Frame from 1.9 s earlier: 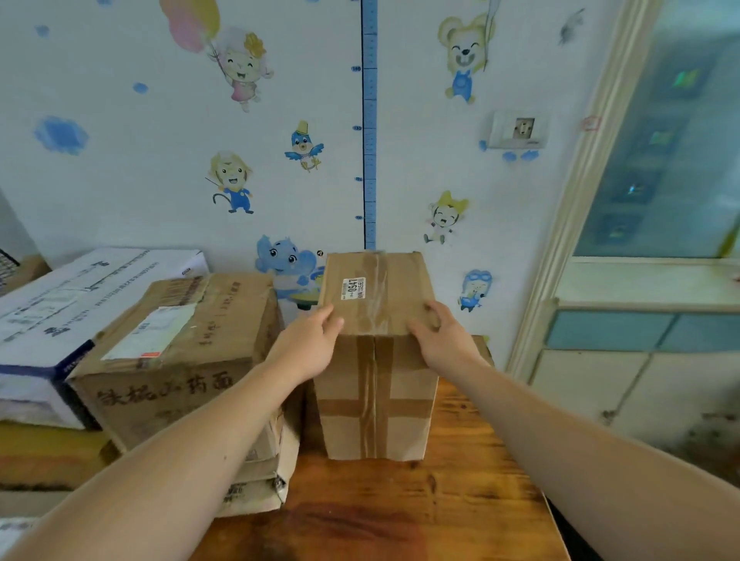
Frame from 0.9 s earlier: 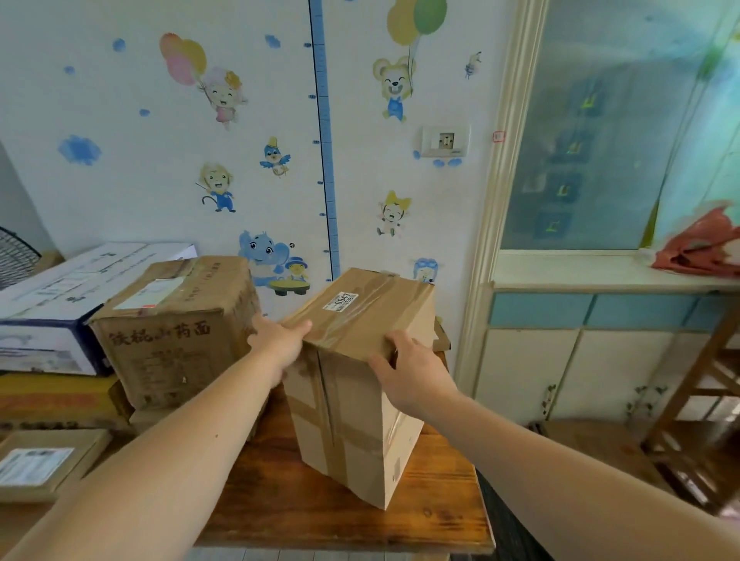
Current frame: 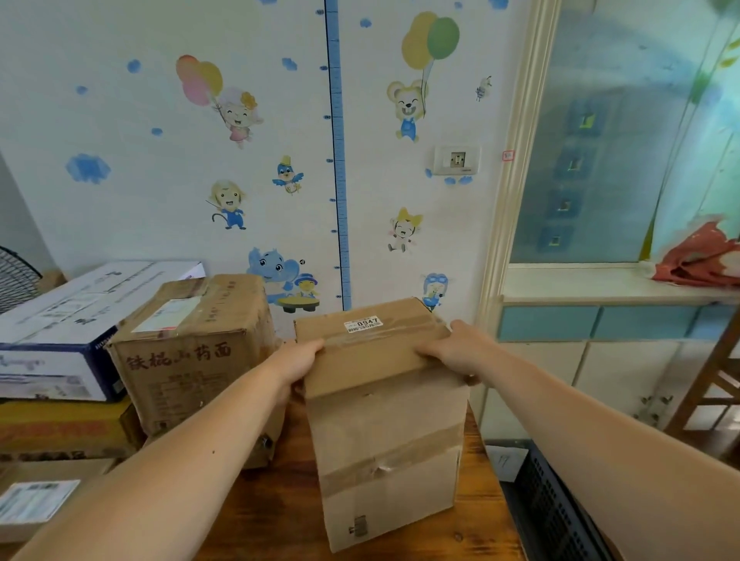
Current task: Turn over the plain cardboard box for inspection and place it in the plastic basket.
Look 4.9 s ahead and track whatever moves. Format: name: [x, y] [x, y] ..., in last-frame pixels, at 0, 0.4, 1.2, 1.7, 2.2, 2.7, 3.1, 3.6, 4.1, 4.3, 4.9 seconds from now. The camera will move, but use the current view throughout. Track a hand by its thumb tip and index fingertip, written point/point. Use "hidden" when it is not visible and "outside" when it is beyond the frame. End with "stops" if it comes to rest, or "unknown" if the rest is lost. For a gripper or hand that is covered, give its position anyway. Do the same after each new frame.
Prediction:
plain taped cardboard box: [382, 416] [371, 413] [378, 414] [374, 411] [375, 413] [376, 413] [374, 412] [372, 412] [372, 374] [374, 372] [374, 416]
left hand: [324, 337]/[327, 348] [324, 338]/[317, 345] [362, 347]/[332, 318] [335, 328]/[304, 307] [333, 333]/[323, 341] [332, 340]/[324, 343] [325, 343]/[326, 353] [327, 332]/[326, 346] [325, 338]/[313, 334] [329, 349]/[310, 336] [329, 427]/[301, 366]
right hand: [415, 342]/[440, 341] [419, 332]/[428, 351] [385, 344]/[410, 323] [419, 332]/[433, 331] [421, 338]/[428, 350] [423, 347]/[430, 353] [420, 349]/[428, 355] [413, 336]/[426, 352] [409, 343]/[431, 336] [412, 356]/[428, 340] [417, 427]/[444, 373]

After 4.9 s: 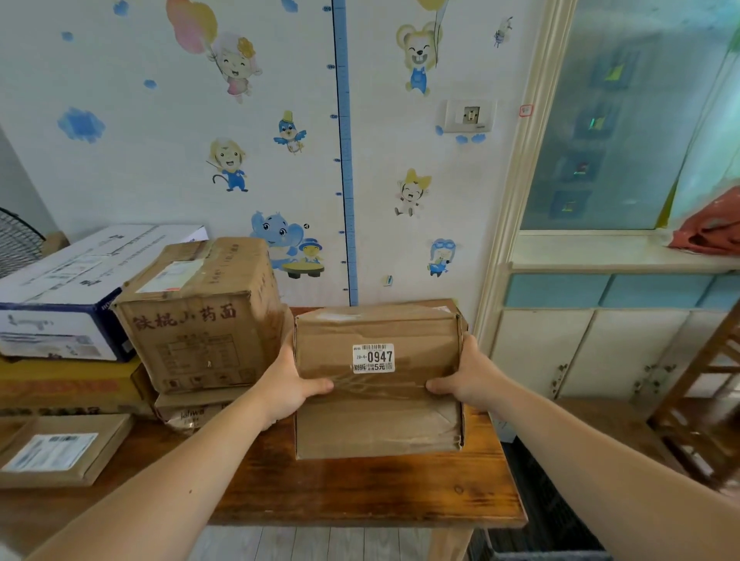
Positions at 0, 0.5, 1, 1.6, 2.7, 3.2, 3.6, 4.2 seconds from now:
plain taped cardboard box: [379, 377] [379, 400] [374, 409] [376, 408] [374, 404] [376, 402] [378, 402] [374, 355]
left hand: [334, 386]/[306, 328] [314, 391]/[331, 391] [330, 420]/[326, 419] [339, 394]/[319, 384] [337, 338]/[323, 358] [336, 332]/[325, 351] [338, 332]/[325, 347] [332, 296]/[324, 299]
right hand: [422, 387]/[451, 336] [422, 436]/[439, 416] [429, 422]/[446, 433] [403, 392]/[429, 365] [403, 338]/[413, 354] [399, 336]/[409, 347] [395, 334]/[410, 347] [394, 289]/[410, 297]

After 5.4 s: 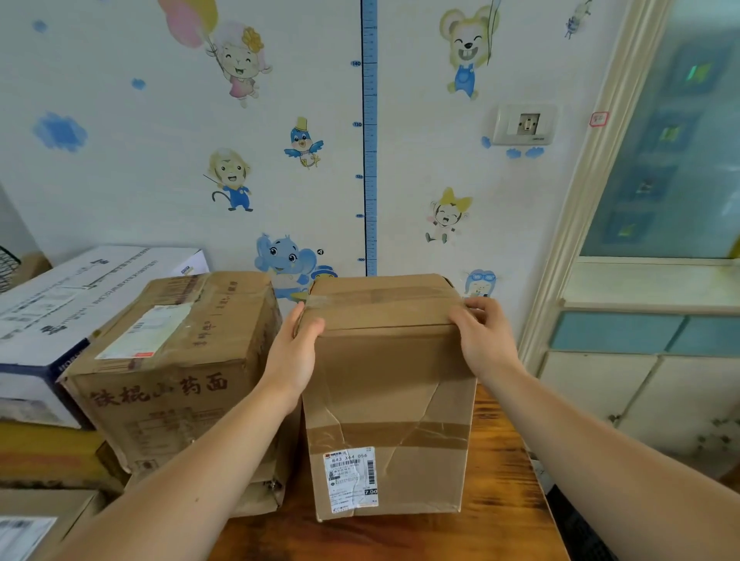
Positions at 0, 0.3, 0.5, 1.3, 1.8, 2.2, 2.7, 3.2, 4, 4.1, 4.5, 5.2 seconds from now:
plain taped cardboard box: [388, 391] [396, 403] [398, 407] [387, 402] [389, 407] [389, 415] [390, 410] [391, 395] [424, 401] [424, 402] [418, 410] [407, 415]
left hand: [319, 317]/[305, 297] [316, 336]/[332, 323] [340, 314]/[334, 319] [341, 313]/[317, 309] [340, 315]/[324, 319] [342, 322]/[330, 326] [346, 327]/[326, 325] [334, 309]/[333, 323] [333, 333]/[325, 345] [335, 335]/[321, 338] [386, 299]/[370, 290] [410, 304]/[391, 271]
right hand: [452, 306]/[463, 299] [440, 326]/[450, 321] [439, 308]/[450, 322] [441, 308]/[448, 328] [444, 310]/[451, 331] [445, 323]/[454, 342] [446, 330]/[455, 342] [445, 298]/[450, 315] [461, 280]/[457, 302] [459, 285]/[445, 304] [430, 301]/[426, 293] [474, 359]/[467, 381]

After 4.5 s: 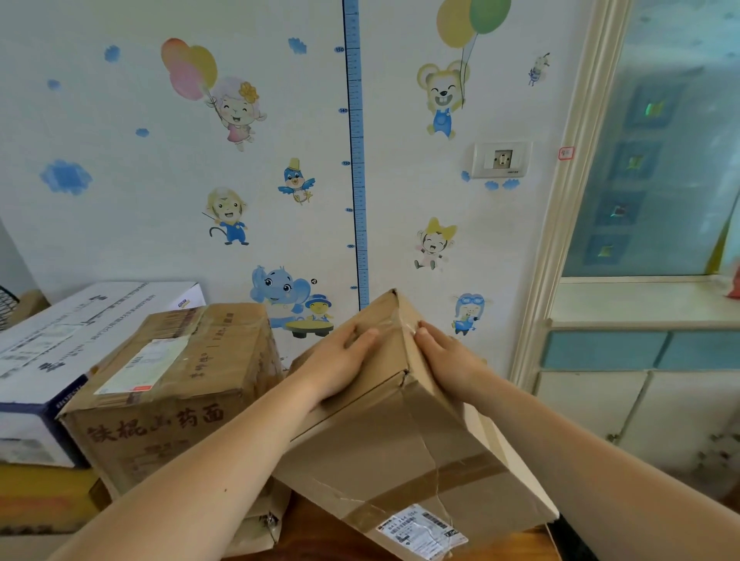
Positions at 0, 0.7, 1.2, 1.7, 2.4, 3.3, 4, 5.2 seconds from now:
plain taped cardboard box: [410, 434] [400, 439] [390, 438] [407, 451] [400, 460] [400, 457] [399, 456] [410, 444]
left hand: [375, 325]/[361, 317] [397, 330]/[380, 299] [368, 336]/[366, 302] [345, 391]/[319, 365] [330, 410]/[285, 389] [326, 394]/[286, 379] [339, 401]/[290, 371] [344, 411]/[297, 380]
right hand: [418, 327]/[414, 318] [463, 381]/[459, 404] [476, 392]/[484, 403] [459, 385]/[490, 378] [451, 402]/[487, 403] [463, 391]/[478, 402] [438, 387]/[478, 360] [460, 386]/[488, 383]

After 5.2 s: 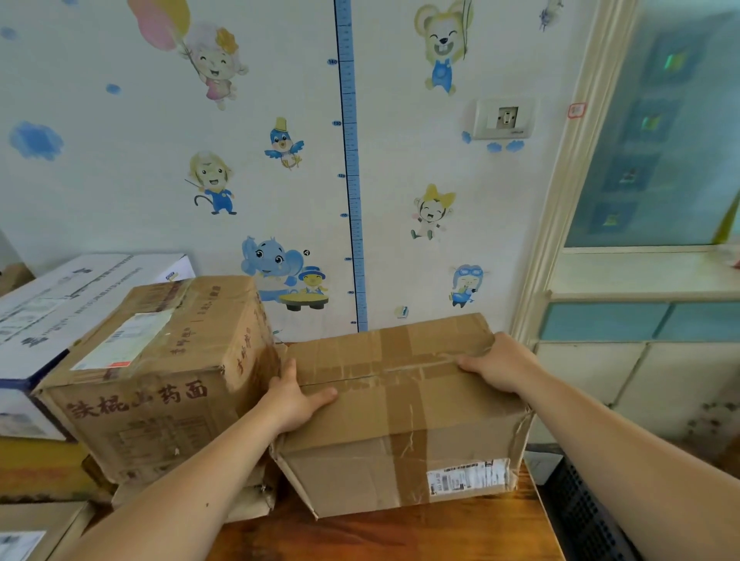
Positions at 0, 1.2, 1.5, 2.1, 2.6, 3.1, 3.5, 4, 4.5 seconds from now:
plain taped cardboard box: [402, 416] [395, 395] [388, 396] [389, 395] [392, 393] [396, 392] [389, 394] [391, 394] [425, 399]
left hand: [336, 384]/[288, 354] [388, 347]/[362, 322] [392, 326]/[373, 301] [441, 299]/[400, 276] [444, 299]/[408, 277] [432, 294]/[412, 268] [401, 297]/[402, 269] [378, 296]/[375, 262] [367, 317]/[363, 278]
right hand: [455, 358]/[484, 355] [443, 321]/[441, 316] [411, 341]/[418, 309] [407, 364]/[423, 284] [412, 367]/[427, 287] [409, 355]/[423, 286] [402, 369]/[408, 288] [391, 368]/[395, 284] [383, 365]/[375, 299]

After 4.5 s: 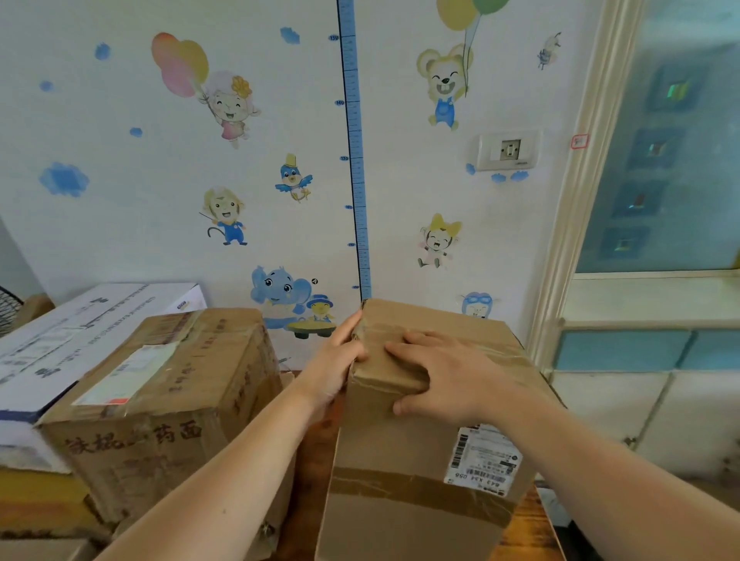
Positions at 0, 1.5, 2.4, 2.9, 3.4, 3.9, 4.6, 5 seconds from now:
plain taped cardboard box: [430, 440] [404, 450] [402, 445] [397, 427] [399, 421] [396, 405] [393, 331] [543, 374]
left hand: [371, 352]/[368, 311] [347, 363]/[337, 351] [318, 350]/[336, 362] [352, 379]/[333, 355] [352, 418]/[331, 399] [343, 386]/[324, 368] [333, 333]/[309, 295] [459, 367]/[436, 314]
right hand: [386, 404]/[379, 333] [437, 362]/[447, 371] [460, 351]/[458, 361] [443, 353]/[457, 339] [438, 411]/[461, 387] [442, 390]/[457, 373] [463, 328]/[480, 300] [653, 387]/[667, 357]

